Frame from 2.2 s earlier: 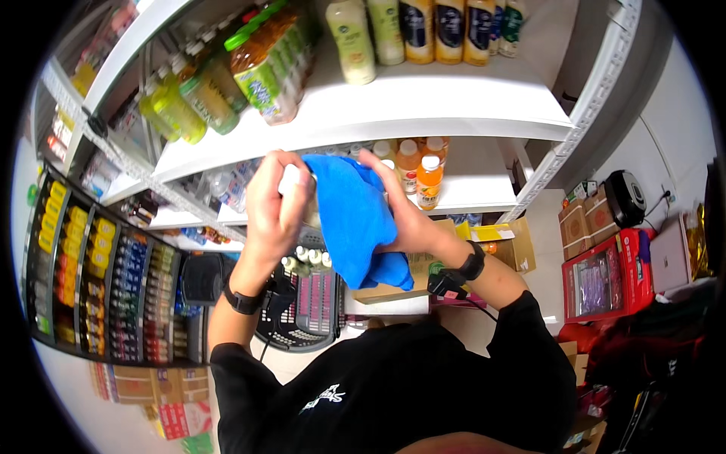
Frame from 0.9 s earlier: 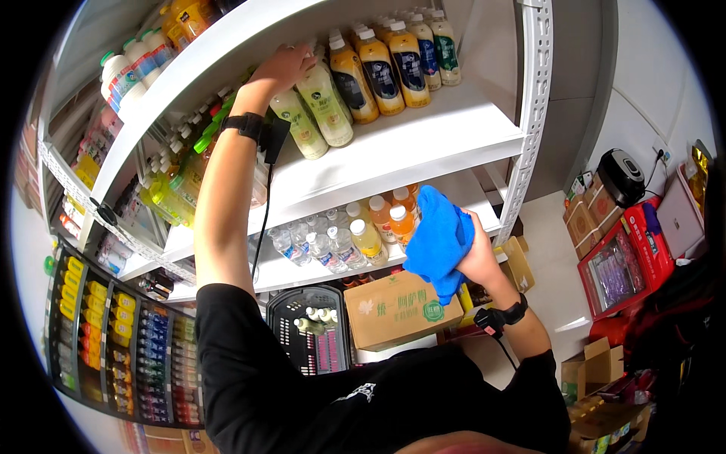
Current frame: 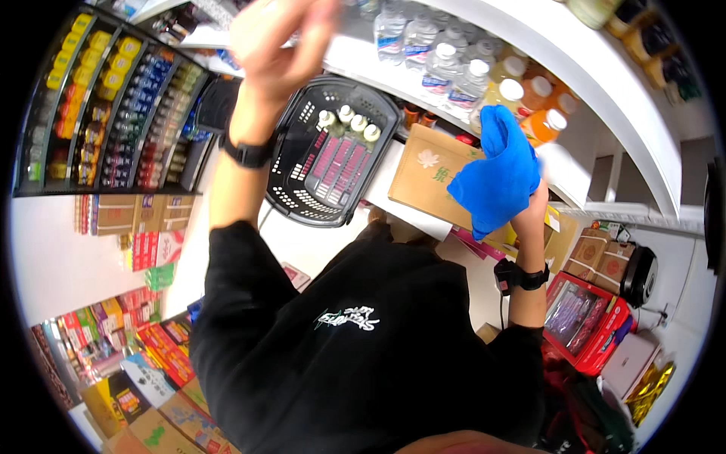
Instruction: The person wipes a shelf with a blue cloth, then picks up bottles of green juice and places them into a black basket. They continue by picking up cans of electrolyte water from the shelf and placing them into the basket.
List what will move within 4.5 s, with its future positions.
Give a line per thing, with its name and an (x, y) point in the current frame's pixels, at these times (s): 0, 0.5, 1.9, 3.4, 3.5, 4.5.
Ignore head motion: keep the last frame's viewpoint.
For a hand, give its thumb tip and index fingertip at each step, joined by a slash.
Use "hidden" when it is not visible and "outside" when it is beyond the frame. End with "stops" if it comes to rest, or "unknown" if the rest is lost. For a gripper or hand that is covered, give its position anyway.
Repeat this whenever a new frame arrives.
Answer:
blue cloth: (497, 173) (437, 180) (451, 140) (549, 192) (546, 190) (441, 192)
pale green milk tea bottle: (329, 121) (329, 121) (425, 94) outside outside hidden
left hand: (324, 0)/(319, 0) (315, 121)/(310, 115) (451, 68)/(423, 52) unknown
right hand: (494, 176)/(516, 143) (435, 186)/(454, 157) (444, 158)/(481, 85) (542, 194)/(587, 176) (541, 193)/(585, 175) (436, 199)/(460, 169)

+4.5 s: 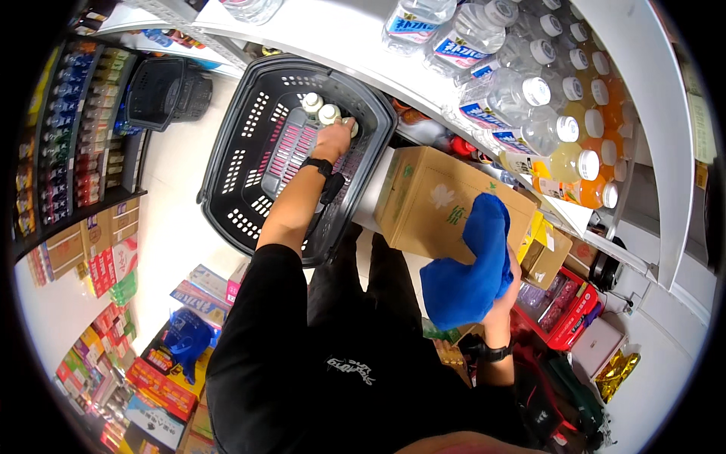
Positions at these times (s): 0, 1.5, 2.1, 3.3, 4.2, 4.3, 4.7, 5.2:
blue cloth: (471, 268) (616, 291) (591, 281) (573, 292) (523, 257) (504, 253) (457, 254) (456, 266)
right hand: (464, 275)/(496, 240) (607, 351)/(668, 310) (591, 320)/(637, 310) (571, 327)/(621, 315) (524, 295)/(577, 266) (508, 288)/(558, 254) (458, 271)/(487, 234) (455, 272)/(483, 237)

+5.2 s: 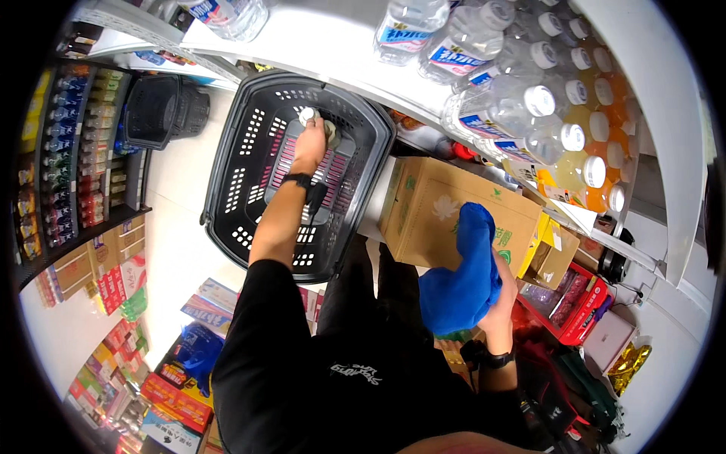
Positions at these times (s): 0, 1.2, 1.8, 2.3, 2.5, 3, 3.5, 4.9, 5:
blue cloth: (462, 276) (625, 334) (702, 267) (705, 256) stops
right hand: (460, 284)/(487, 248) (620, 344)/(669, 343) unknown

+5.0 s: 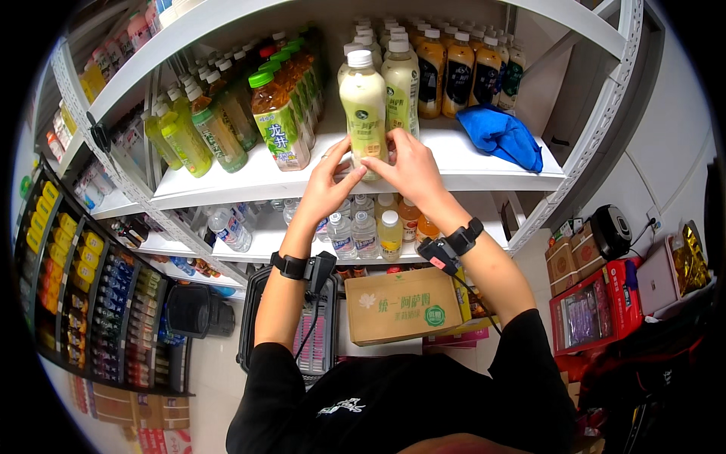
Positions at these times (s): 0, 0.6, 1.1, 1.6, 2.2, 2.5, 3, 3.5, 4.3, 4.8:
blue cloth: (500, 136) (500, 136) (500, 136) (500, 136) (500, 136) (500, 136) (500, 136) (500, 136) (489, 146) (516, 213)
pale green milk tea bottle: (364, 110) (358, 108) (382, 106) (415, 108) (415, 130) stops
cream bottle with dark green label: (297, 298) (297, 298) (297, 298) (297, 298) (297, 298) (297, 298) (299, 296) (276, 308) (312, 272) (467, 136)
left hand: (361, 169)/(352, 135) (365, 165)/(352, 131) (380, 160)/(368, 129) (410, 163)/(398, 131) (294, 213)/(293, 198) (265, 300)/(265, 300) (303, 297)/(296, 291) (270, 305)/(263, 298) (263, 234)/(256, 231) (500, 128)/(476, 134)
right hand: (366, 160)/(388, 143) (359, 156)/(384, 141) (381, 150)/(403, 135) (408, 155)/(431, 143) (446, 165)/(461, 143) (408, 252)/(402, 236) (415, 298)/(412, 290) (483, 231)/(485, 205) (504, 151)/(503, 134) (479, 247)/(521, 186)

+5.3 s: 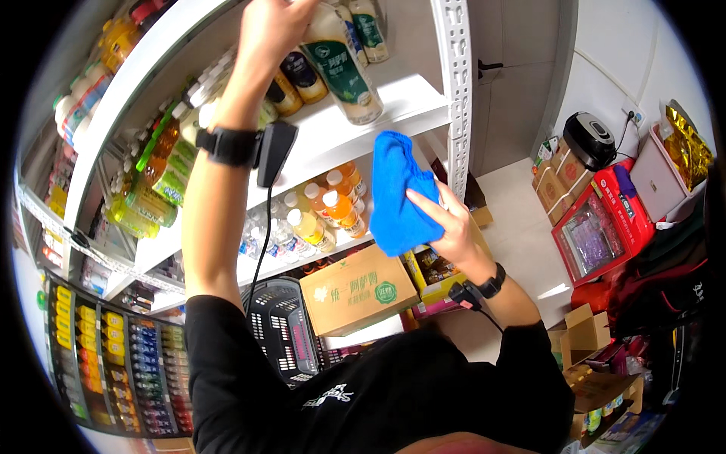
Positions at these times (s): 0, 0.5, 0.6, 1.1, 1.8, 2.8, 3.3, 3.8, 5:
blue cloth: (402, 195) (469, 218) (467, 220) (442, 191) (334, 200) (306, 205) (279, 234) (260, 307) (180, 429)
pale green milk tea bottle: (246, 145) (246, 145) (246, 145) (246, 145) (246, 124) (227, 134) (235, 174) (235, 174) hidden
cream bottle with dark green label: (340, 66) (366, 38) (364, 40) (363, 27) (363, 27) (363, 27) (363, 27) (363, 27) hidden
left hand: outside/(302, 2) outside outside (409, 46)/(389, 16) (279, 160)/(256, 155) (262, 166)/(238, 174) (270, 234)/(263, 212) (253, 297)/(247, 283) (181, 436)/(177, 431)
right hand: (414, 220)/(409, 191) (470, 241)/(476, 217) (471, 242)/(475, 220) (446, 221)/(450, 191) (367, 219)/(349, 187) (350, 219)/(328, 189) (324, 228)/(316, 200) (295, 292)/(278, 261) (173, 402)/(181, 406)

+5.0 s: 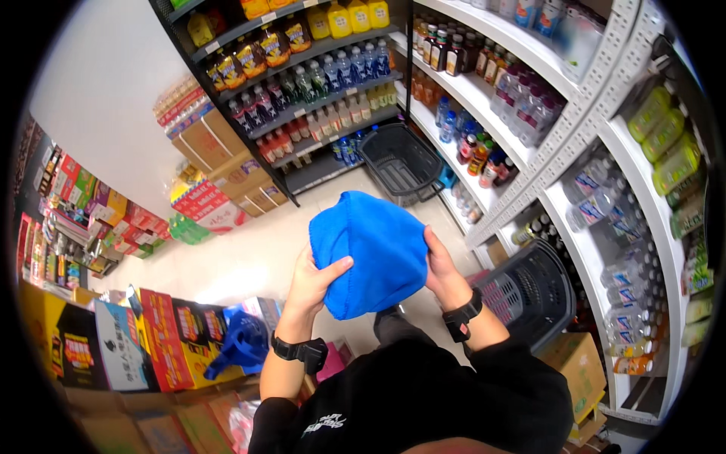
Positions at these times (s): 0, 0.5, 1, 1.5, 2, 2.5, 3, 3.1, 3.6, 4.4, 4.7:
blue cloth: (368, 253) (344, 118) (395, 67) (507, 11) (505, 8) outside outside outside outside outside hidden
left hand: (351, 262)/(340, 229) (334, 121)/(334, 106) (380, 87)/(396, 79) (420, 35)/(430, 28) outside (461, 3)/outside (460, 4)/outside (460, 5)/outside (460, 4)/(454, 0) (457, 6)/(458, 0) (459, 8)/(464, 2)
right hand: (426, 225)/(394, 217) (362, 134)/(367, 124) (417, 89)/(435, 87) (528, 52)/(552, 48) (541, 46)/(554, 37) (476, 12)/(496, 6) (477, 16)/(494, 22) (477, 16)/(494, 22) outside outside outside

